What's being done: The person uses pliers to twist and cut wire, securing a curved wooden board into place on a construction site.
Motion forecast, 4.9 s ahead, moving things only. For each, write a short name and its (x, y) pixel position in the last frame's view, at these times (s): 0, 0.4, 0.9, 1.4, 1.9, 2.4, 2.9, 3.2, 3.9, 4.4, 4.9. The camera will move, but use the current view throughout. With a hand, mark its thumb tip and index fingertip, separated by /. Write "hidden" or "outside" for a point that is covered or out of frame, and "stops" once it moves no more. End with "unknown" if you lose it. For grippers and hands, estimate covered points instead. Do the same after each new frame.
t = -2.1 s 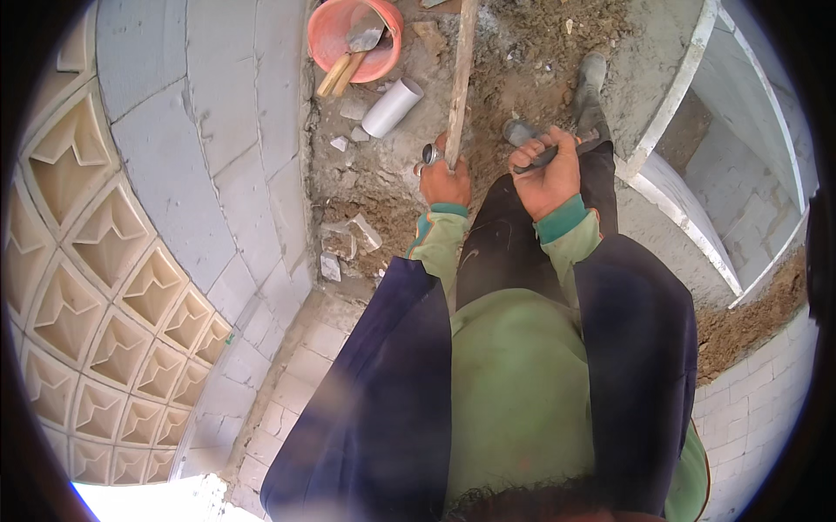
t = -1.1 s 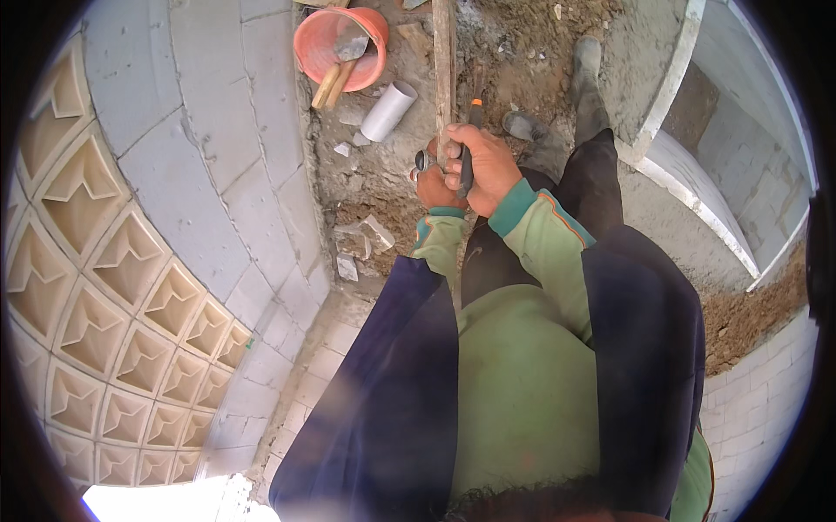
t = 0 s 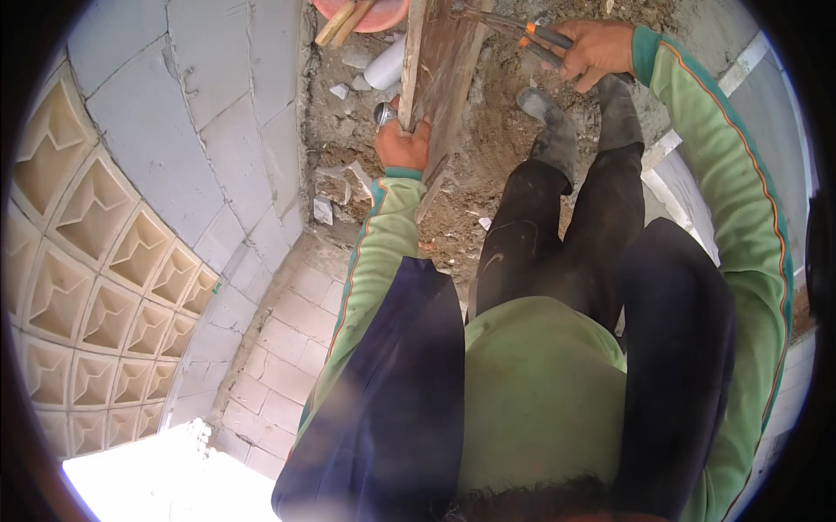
long wooden board: (441, 65) (440, 69) (438, 73) (437, 77) (431, 92) (425, 91) (438, 83) (438, 79) (470, 58) (483, 59) (474, 44)
pliers with black and orange handles: (529, 35) (526, 27) (502, 78) (521, 41) (523, 47) (468, 81) (522, 74) (515, 83) (613, 129) (611, 126) (489, 89)
left hand: (427, 120)/(406, 100) (428, 122)/(409, 101) (430, 123)/(411, 102) (425, 122)/(403, 103) (419, 116)/(395, 97) (416, 113)/(394, 96) (430, 119)/(408, 101) (431, 122)/(409, 104) (463, 132)/(448, 102) (473, 134)/(465, 100) (474, 140)/(464, 107)
right hand: (559, 65)/(541, 43) (561, 63)/(542, 41) (494, 103)/(499, 81) (547, 69)/(525, 53) (545, 54)/(514, 67) (483, 109)/(454, 100) (531, 91)/(511, 69) (523, 104)/(502, 81) (577, 119)/(587, 112) (542, 106)/(569, 95) (493, 111)/(498, 104)

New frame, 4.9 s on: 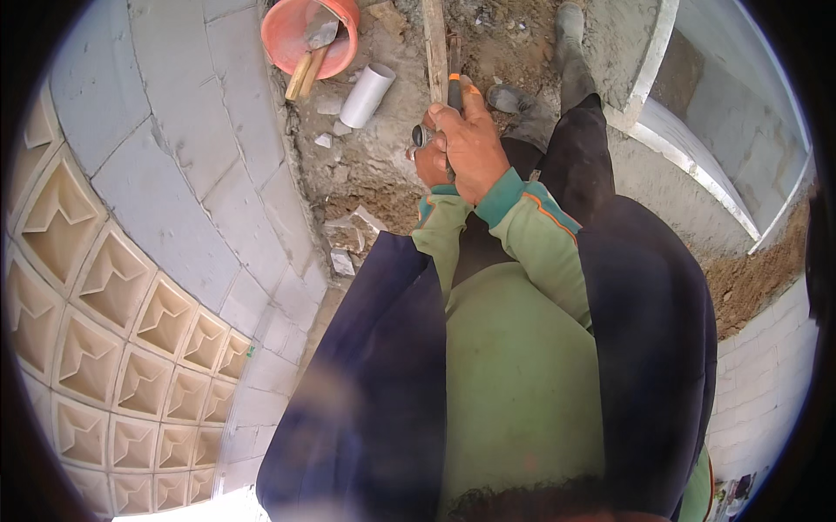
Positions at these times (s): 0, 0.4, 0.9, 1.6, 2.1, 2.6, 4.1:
long wooden board: (436, 55) (453, 62) (452, 60) (444, 65) (449, 65) (440, 63) (423, 68)
pliers with black and orange handles: (455, 84) (489, 83) (494, 85) (571, 86) (485, 80) (543, 80) (475, 79)
left hand: (462, 144)/(445, 116) (466, 139)/(446, 108) (463, 140)/(448, 110) (458, 138)/(441, 110) (464, 138)/(445, 109) (459, 137)/(442, 109) (437, 141)/(414, 117)
right hand: (463, 101)/(468, 95) (513, 94)/(517, 84) (491, 110)/(534, 72) (532, 81)/(538, 83) (490, 94)/(494, 92) (529, 91)/(532, 85) (513, 97)/(511, 72)

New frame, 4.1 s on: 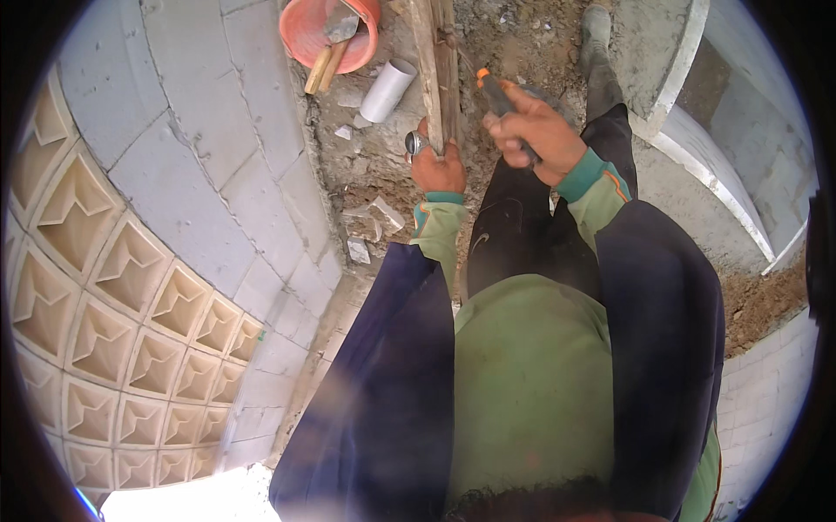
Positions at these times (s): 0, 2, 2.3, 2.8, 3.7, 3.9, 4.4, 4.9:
long wooden board: (438, 68) (448, 69) (452, 70) (436, 55) (442, 61) (454, 62) (438, 77) (436, 92)
pliers with black and orange handles: (489, 84) (481, 86) (587, 111) (458, 73) (478, 60) (554, 119) (506, 92) (522, 51)
left hand: (451, 143)/(428, 118) (464, 140)/(446, 118) (452, 142)/(436, 120) (457, 146)/(442, 124) (457, 143)/(444, 122) (460, 143)/(444, 117) (441, 142)/(417, 118) (440, 139)/(420, 116)
right hand: (527, 105)/(527, 76) (471, 119)/(473, 113) (551, 99)/(554, 101) (460, 99)/(468, 103) (464, 106)/(466, 104) (528, 109)/(529, 108) (511, 112)/(502, 107) (528, 75)/(513, 45)

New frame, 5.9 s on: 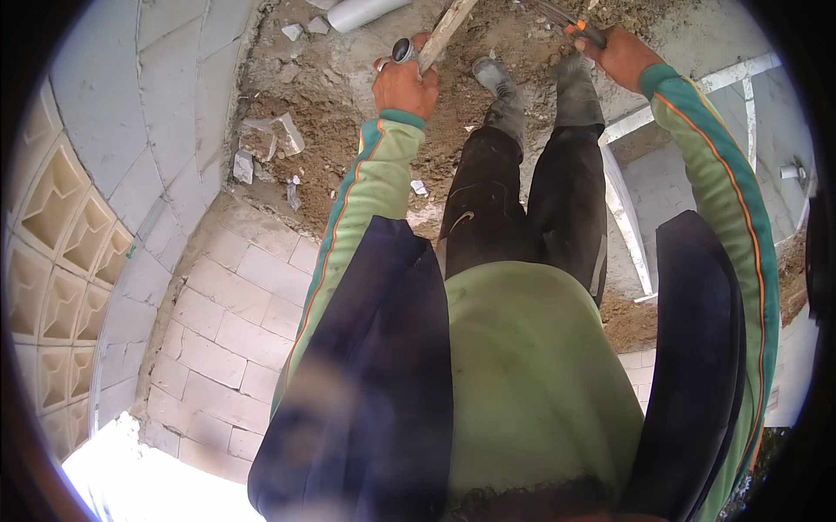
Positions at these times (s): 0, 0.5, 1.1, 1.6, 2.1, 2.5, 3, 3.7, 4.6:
long wooden board: (445, 31) (453, 22) (464, 12) (462, 11) (440, 15) (435, 23) (443, 24) (470, 39) (489, 23)
pliers with black and orange handles: (579, 26) (555, 68) (544, 75) (574, 94) (519, 56) (529, 32) (555, 39) (592, 74) (575, 133)
left hand: (430, 72)/(424, 40) (433, 72)/(429, 41) (436, 85)/(431, 54) (437, 79)/(430, 45) (417, 67)/(410, 35) (414, 65)/(403, 33) (427, 69)/(422, 36) (465, 90)/(467, 50) (461, 92)/(460, 50)
right hand: (572, 40)/(596, 55) (544, 88)/(536, 84) (518, 84)/(521, 81) (541, 90)/(544, 85) (525, 76)/(527, 52) (530, 50)/(532, 21) (555, 54)/(555, 31) (590, 91)/(597, 85) (576, 112)/(565, 113)

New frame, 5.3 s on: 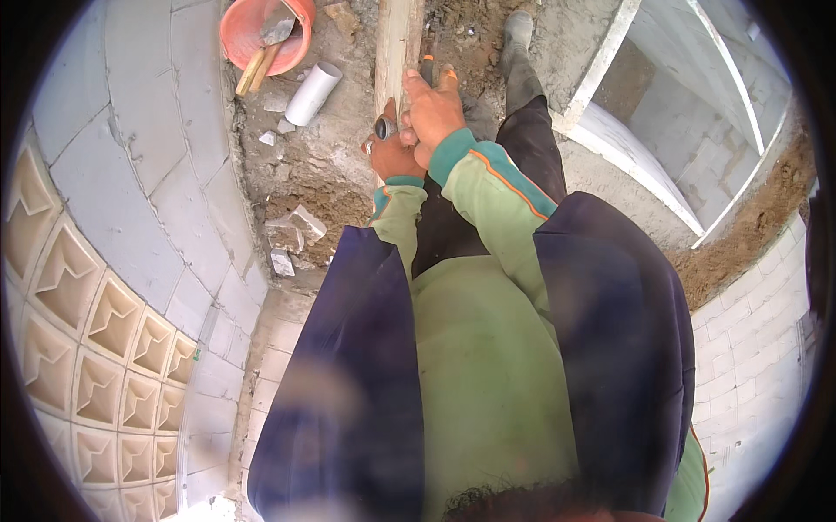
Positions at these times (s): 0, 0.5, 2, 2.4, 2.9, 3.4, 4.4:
long wooden board: (398, 59) (396, 65) (388, 63) (382, 65) stops
pliers with black and orange handles: (435, 72) (493, 90) (405, 74) (409, 72) (463, 73) (510, 68) (429, 63)
left hand: (416, 136)/(390, 108) (410, 134)/(390, 101) (390, 138)/(383, 121) (390, 133)/(375, 111) (382, 131)/(364, 100) (385, 128)/(374, 116) (387, 130)/(374, 109)
right hand: (414, 76)/(431, 73) (462, 93)/(486, 84) (403, 87)/(423, 71) (407, 93)/(417, 84) (421, 88)/(432, 75) (465, 63)/(477, 60) (399, 85)/(411, 75)

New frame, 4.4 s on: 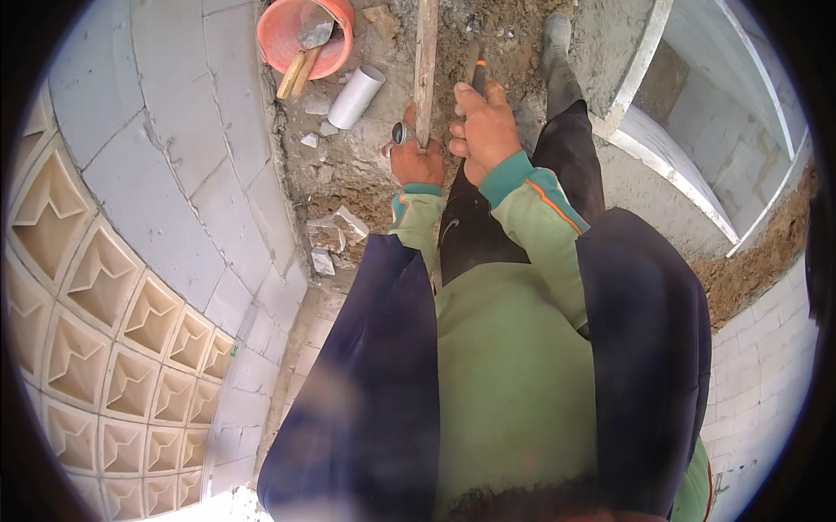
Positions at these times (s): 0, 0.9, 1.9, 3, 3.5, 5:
long wooden board: (426, 65) (418, 70) (406, 68) (399, 43) (411, 68) (420, 56)
pliers with black and orange handles: (481, 70) (456, 66) (499, 71) (542, 61) outside outside
left hand: (436, 136)/(423, 114) (429, 136)/(419, 129) (411, 134)/(395, 115) (407, 124)/(383, 108) (455, 130)/(434, 106) (435, 120)/(424, 115)
right hand: (452, 92)/(462, 81) (443, 97)/(457, 73) (495, 102)/(480, 77) (541, 96)/(537, 73) outside outside

